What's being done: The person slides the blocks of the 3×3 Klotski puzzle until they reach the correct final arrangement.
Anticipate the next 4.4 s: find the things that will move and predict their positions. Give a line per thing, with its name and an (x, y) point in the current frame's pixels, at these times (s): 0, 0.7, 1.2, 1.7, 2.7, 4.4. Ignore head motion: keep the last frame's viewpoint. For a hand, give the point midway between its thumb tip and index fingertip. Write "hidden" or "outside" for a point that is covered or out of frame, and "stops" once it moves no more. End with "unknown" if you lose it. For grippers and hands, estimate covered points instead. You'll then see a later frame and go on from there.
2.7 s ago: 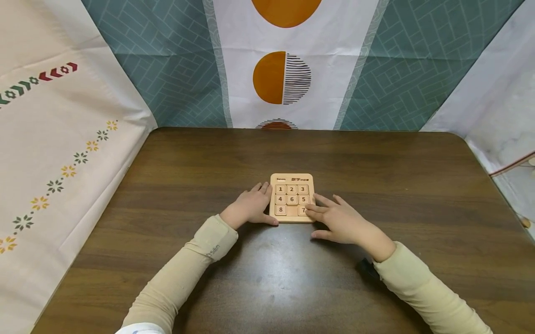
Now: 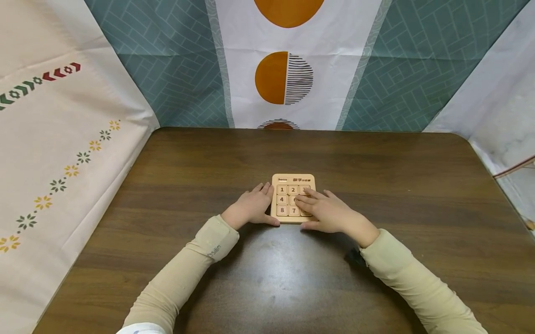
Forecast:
wooden number 4 tile: (282, 199) (282, 199) (282, 199) (282, 199) (282, 199) (294, 209)
wooden number 8 tile: (283, 211) (283, 211) (283, 211) (283, 211) (282, 209) (282, 199)

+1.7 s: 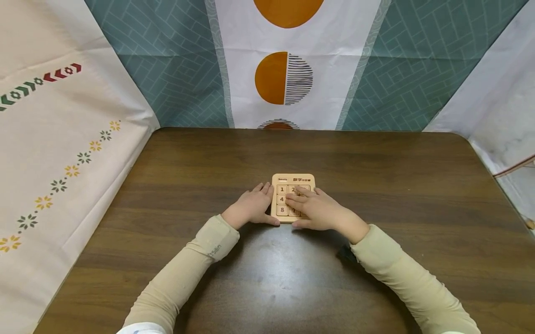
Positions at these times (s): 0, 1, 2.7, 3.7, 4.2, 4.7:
wooden number 4 tile: (283, 199) (283, 199) (294, 208) stops
wooden number 7 tile: (288, 210) (288, 210) (288, 210) (288, 210) (281, 210) (282, 200)
wooden number 8 tile: (283, 210) (282, 209) (282, 199) (292, 200) stops
right hand: (287, 213) (285, 221) (293, 222) (292, 214) (284, 222) (285, 213)

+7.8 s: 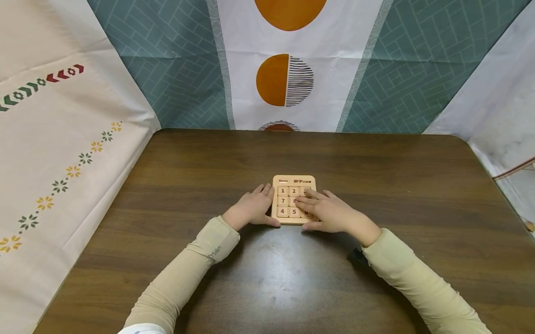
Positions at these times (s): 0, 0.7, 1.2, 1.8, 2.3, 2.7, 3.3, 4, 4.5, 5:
wooden number 4 tile: (283, 212) (283, 212) (283, 212) (283, 211) (282, 201) stops
wooden number 5 tile: (294, 212) (294, 212) (294, 212) (295, 212) (295, 212) (295, 212) (283, 211) stops
wooden number 6 tile: (307, 212) (307, 212) (307, 212) hidden hidden hidden hidden (298, 212) stops
wooden number 7 tile: (283, 200) (283, 200) (292, 201) stops
wooden number 8 tile: (294, 200) hidden hidden hidden hidden (306, 201) (306, 201) (306, 201) (305, 201) (306, 212)
right hand: (297, 215) (296, 214) (291, 215) (285, 224) (284, 215) (294, 225) (293, 225) (302, 227) (303, 217) (306, 225)

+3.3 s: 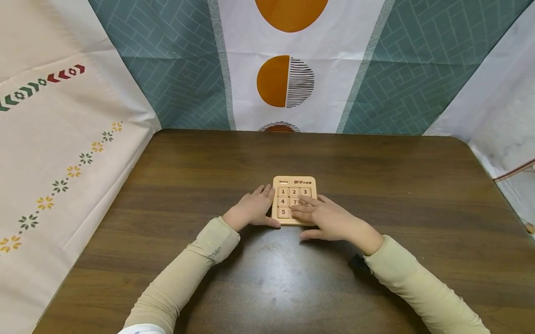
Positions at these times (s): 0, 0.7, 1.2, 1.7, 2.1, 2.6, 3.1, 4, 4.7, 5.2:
wooden number 7 tile: (295, 202) (295, 202) (295, 202) (295, 202) (295, 202) (303, 202) (307, 202) (307, 202) (307, 202) (302, 202)
wooden number 8 tile: (307, 202) (307, 202) (306, 202) (306, 213) stops
right hand: (294, 226) (302, 228) (304, 218) (306, 226) (301, 217) (303, 216) (306, 216) (298, 225) (298, 227) (300, 214)

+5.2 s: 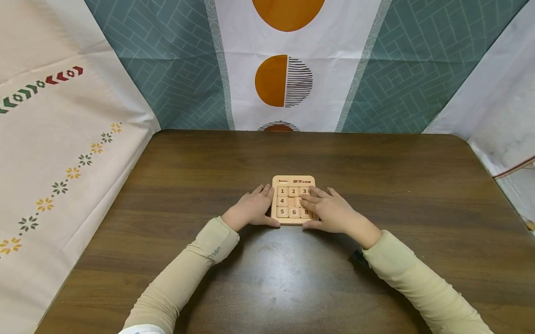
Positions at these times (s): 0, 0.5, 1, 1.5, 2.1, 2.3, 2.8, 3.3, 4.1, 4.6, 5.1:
wooden number 4 tile: (283, 201) (283, 201) (283, 201) (283, 201) (283, 201) (283, 201) (283, 201) (283, 201) (283, 201) (282, 212) (282, 212)
wooden number 5 tile: (283, 212) (283, 212) (283, 212) (283, 212) (283, 212) (283, 212) (283, 212) (282, 211) (294, 212) stops
wooden number 6 tile: (294, 212) (294, 212) (294, 212) (294, 212) (306, 212) stops
wooden number 8 tile: (306, 212) (306, 212) (305, 203) (305, 201) (305, 201) (305, 201) (305, 201) (305, 201) (305, 201) (305, 201) hidden
right hand: (299, 214) (297, 218) (304, 215) (293, 226) (303, 223) (295, 214) unknown

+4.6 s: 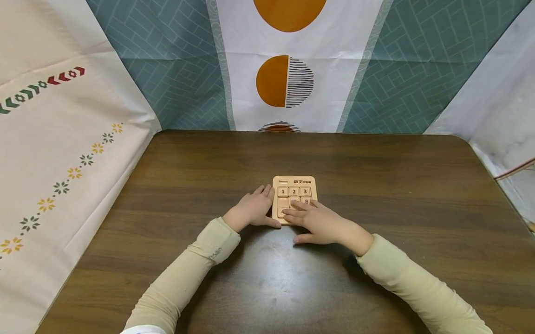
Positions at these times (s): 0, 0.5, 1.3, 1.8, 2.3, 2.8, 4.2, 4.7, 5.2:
wooden number 4 tile: (283, 212) (283, 212) (283, 212) (283, 212) (283, 212) (283, 212) (283, 213) (295, 213) hidden
wooden number 6 tile: (307, 213) (307, 213) (307, 213) (307, 213) (307, 211) (306, 209) (306, 201) stops
wooden number 7 tile: (295, 202) (293, 202) (287, 202) stops
wooden number 8 tile: (306, 201) hidden hidden (306, 202) (295, 202) stops
right hand: (285, 228) (292, 216) unknown

